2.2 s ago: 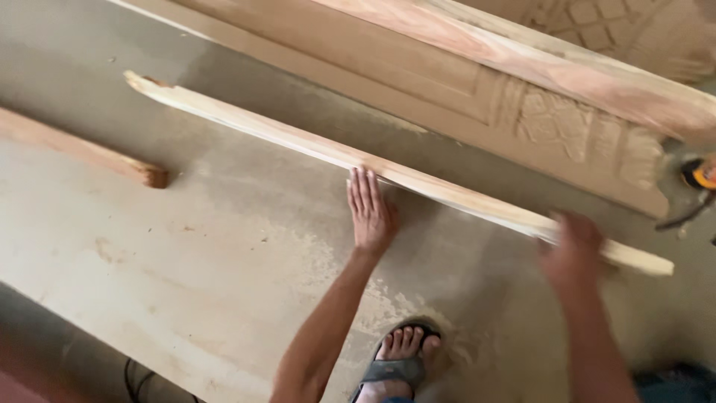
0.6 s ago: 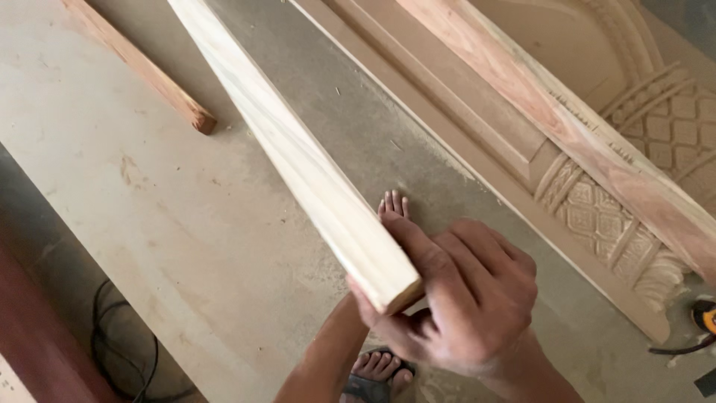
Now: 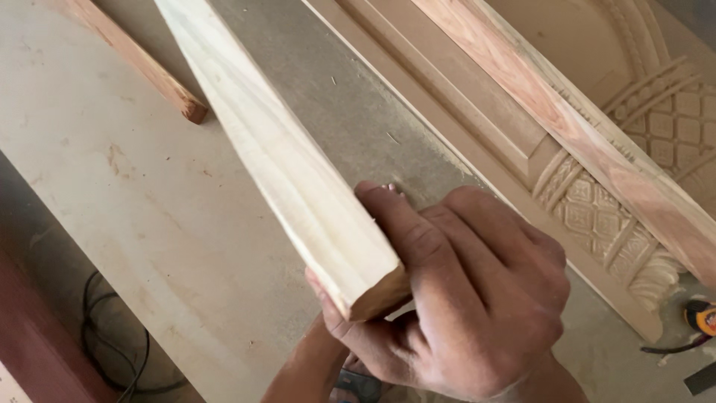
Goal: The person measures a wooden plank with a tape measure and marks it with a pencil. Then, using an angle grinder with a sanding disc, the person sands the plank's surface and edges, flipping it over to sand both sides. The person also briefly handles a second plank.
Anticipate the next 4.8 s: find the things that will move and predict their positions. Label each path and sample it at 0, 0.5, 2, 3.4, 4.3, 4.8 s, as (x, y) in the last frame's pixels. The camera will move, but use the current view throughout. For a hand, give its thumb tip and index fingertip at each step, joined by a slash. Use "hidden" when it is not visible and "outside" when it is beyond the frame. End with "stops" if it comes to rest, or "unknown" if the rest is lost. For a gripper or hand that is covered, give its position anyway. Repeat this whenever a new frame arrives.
pale whitish wooden plank: (274, 151) (253, 150) (279, 150) (283, 65) outside outside
pinkish wooden plank with angled end: (571, 125) (571, 125) (571, 125) (571, 125) (571, 125) outside
left hand: (337, 233)/(371, 209) (340, 233)/(373, 209) (331, 251)/(358, 225) (423, 251)/(430, 236) (472, 233)/(466, 198) (500, 221)/(491, 183)
right hand: (314, 254)/(376, 181) (276, 266)/(345, 178) (296, 327)/(347, 187) (391, 177)/(405, 160) (540, 195)/(562, 182) (632, 177)/(667, 172)

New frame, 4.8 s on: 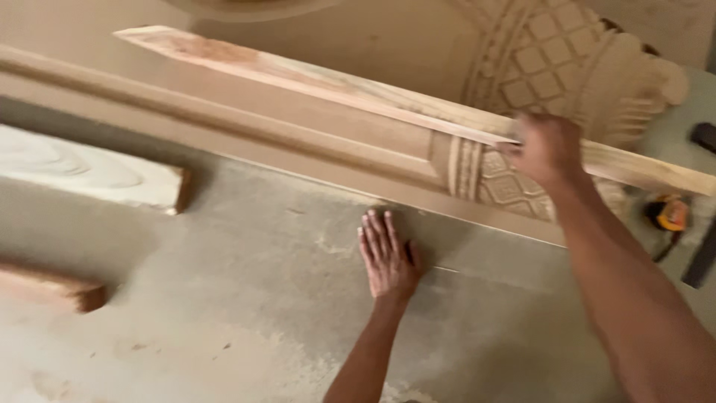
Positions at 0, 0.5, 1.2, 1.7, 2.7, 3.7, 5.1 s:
pinkish wooden plank with angled end: (408, 110) (414, 165) (361, 209) (382, 248) (515, 277) (552, 265) (552, 265)
angle grinder with sanding disc: outside outside outside outside outside outside (570, 333)
left hand: (412, 240)/(385, 211) (388, 233)/(384, 203) (396, 284)/(402, 259) (381, 308)/(387, 299) (481, 315)/(493, 262) (529, 347)/(544, 313) (321, 280)/(320, 254)
right hand: (496, 148)/(519, 132) (551, 263)/(580, 244) (409, 257)/(433, 243) (453, 283)/(479, 271) outside outside (549, 341)/(576, 323)

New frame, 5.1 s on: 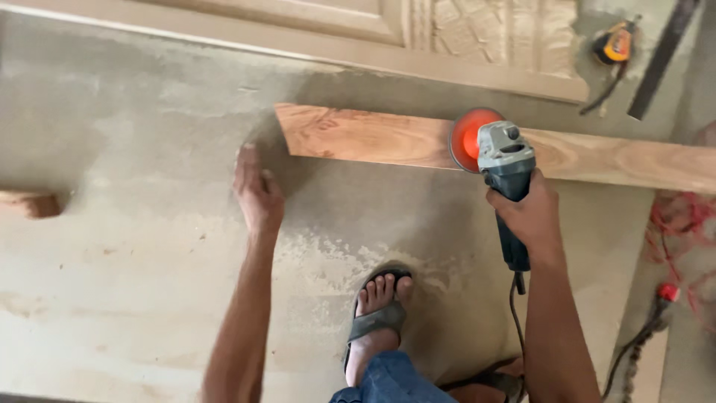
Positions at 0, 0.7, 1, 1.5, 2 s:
angle grinder with sanding disc: (507, 174) (391, 149) (332, 142) (304, 137) (347, 153)
left hand: (268, 173)/(261, 143) (289, 190)/(283, 147) stops
right hand: (491, 192)/(515, 173) (391, 174)/(415, 153) (342, 168)/(366, 145) (323, 162)/(343, 139) (360, 179)/(382, 155)

